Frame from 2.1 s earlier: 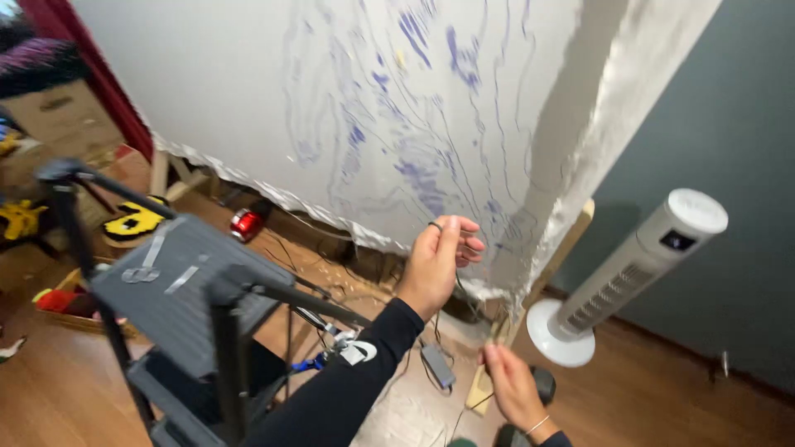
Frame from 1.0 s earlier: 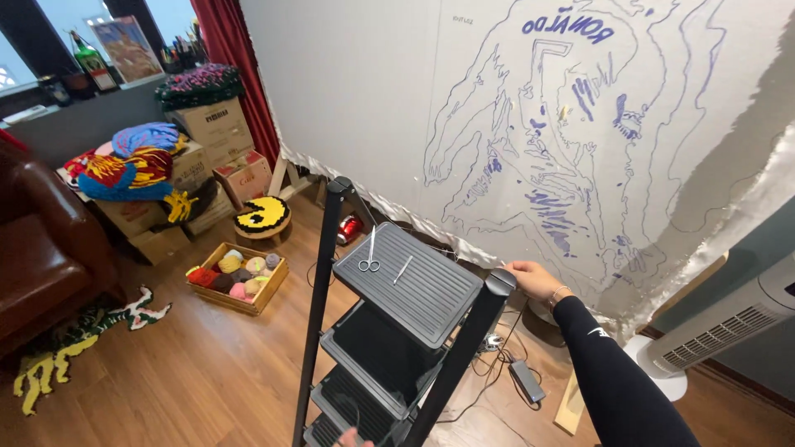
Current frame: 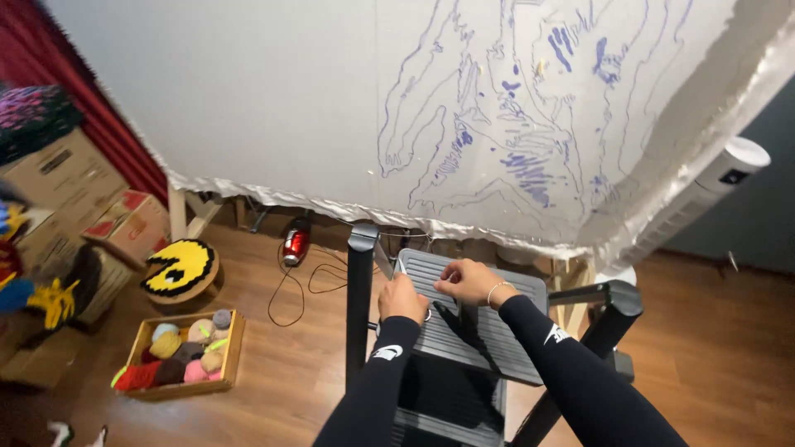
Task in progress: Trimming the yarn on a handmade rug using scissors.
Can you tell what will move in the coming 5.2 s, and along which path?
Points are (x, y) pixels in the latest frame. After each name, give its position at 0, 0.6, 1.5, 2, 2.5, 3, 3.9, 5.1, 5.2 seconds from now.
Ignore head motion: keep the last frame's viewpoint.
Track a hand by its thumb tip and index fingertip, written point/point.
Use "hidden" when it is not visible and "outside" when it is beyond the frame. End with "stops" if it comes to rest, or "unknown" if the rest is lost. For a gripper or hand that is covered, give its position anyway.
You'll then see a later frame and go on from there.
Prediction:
small metal scissors: (404, 276) (400, 280) (489, 210) (521, 175) (573, 163) (647, 125) outside outside outside
left hand: (421, 295)/(405, 285) (424, 309)/(411, 285) (470, 206)/(472, 190) (490, 175)/(494, 183) (534, 164)/(542, 167) (607, 148)/(615, 143) (606, 0)/(613, 11) outside outside
right hand: (435, 288)/(445, 283) (441, 295)/(448, 298) (496, 208)/(472, 217) (534, 204)/(531, 201) (614, 193)/(596, 198) (723, 161)/(672, 176) (666, 1)/(641, 7) outside outside

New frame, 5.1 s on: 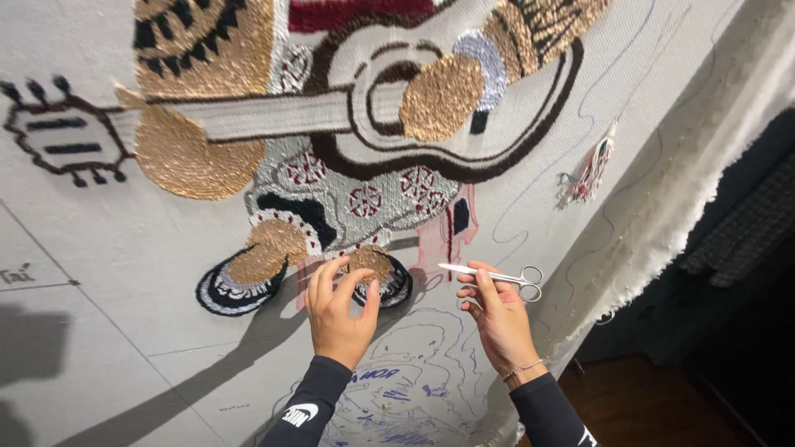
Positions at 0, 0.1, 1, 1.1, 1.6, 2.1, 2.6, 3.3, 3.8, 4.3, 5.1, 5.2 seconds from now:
small metal scissors: (497, 277) (492, 256) outside outside outside outside outside hidden outside outside outside outside
left hand: (375, 287)/(367, 277) (371, 273)/(361, 257) (363, 26)/outside (367, 9)/outside outside outside outside outside outside outside outside outside
right hand: (486, 274)/(469, 264) (482, 253)/(462, 245) outside outside outside outside outside unknown

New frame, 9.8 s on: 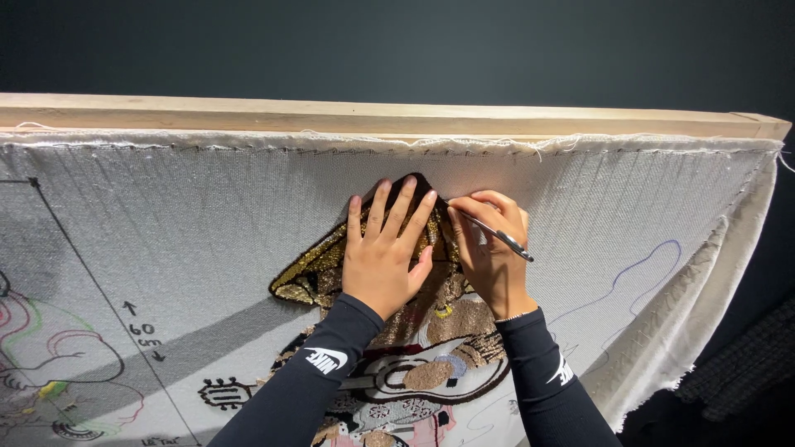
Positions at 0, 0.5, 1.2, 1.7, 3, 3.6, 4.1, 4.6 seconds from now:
small metal scissors: (493, 231) (493, 233) (531, 242) (496, 243) (501, 251) (503, 251) (505, 248) (494, 245)
left hand: (427, 248)/(433, 193) (427, 249)/(433, 193) (428, 250)/(437, 194) (434, 259)/(441, 203) (432, 271)/(441, 216) stops
right hand: (452, 212)/(457, 202) (453, 214)/(456, 203) (483, 221)/(486, 213) (462, 223)/(464, 215) (459, 227)/(461, 219) (458, 228)/(459, 220) (460, 227)/(461, 219) (452, 224)/(455, 216)

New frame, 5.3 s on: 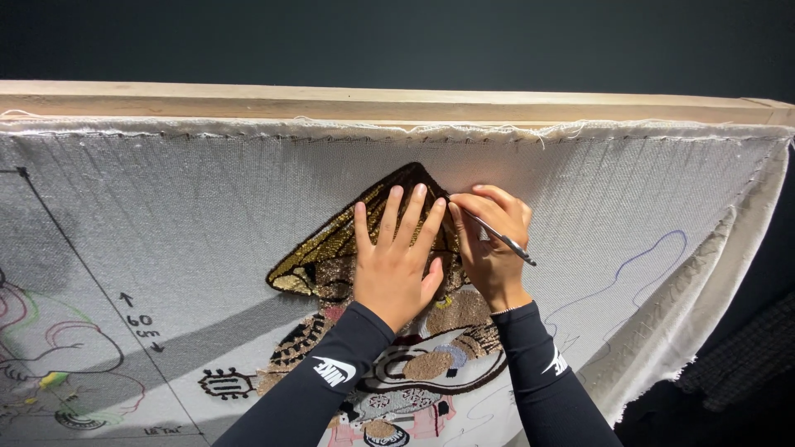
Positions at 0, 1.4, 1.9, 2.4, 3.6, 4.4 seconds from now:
small metal scissors: (494, 232) (514, 234) (503, 229) (496, 229) (471, 235) (481, 224)
left hand: (437, 261)/(441, 201) (436, 257)/(434, 197) (433, 255)/(435, 197) (434, 260)/(435, 200) (422, 261)/(423, 201) (420, 264)/(424, 204)
right hand: (451, 208)/(455, 199) (466, 211)/(469, 204) (457, 209)/(460, 201) (454, 209)/(456, 199) (432, 204)/(435, 197) (437, 207)/(439, 198)

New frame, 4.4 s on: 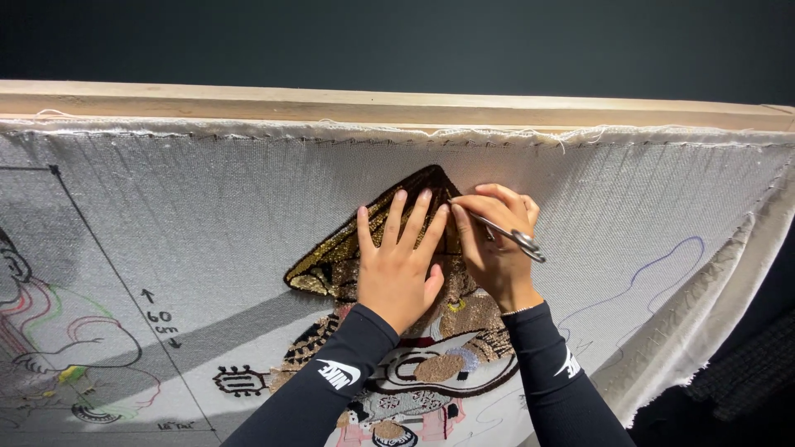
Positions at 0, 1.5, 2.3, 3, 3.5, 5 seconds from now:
small metal scissors: (501, 230) (526, 248) (520, 244) (507, 245) (513, 242) (504, 242)
left hand: (436, 269)/(443, 208) (447, 269)/(455, 212) (446, 270)/(452, 210) (447, 273)/(457, 211) stops
right hand: (456, 212)/(458, 202) (484, 227)/(489, 213) (477, 226)/(482, 215) (468, 217)/(472, 208) (474, 220)/(476, 212) (466, 214)/(469, 209)

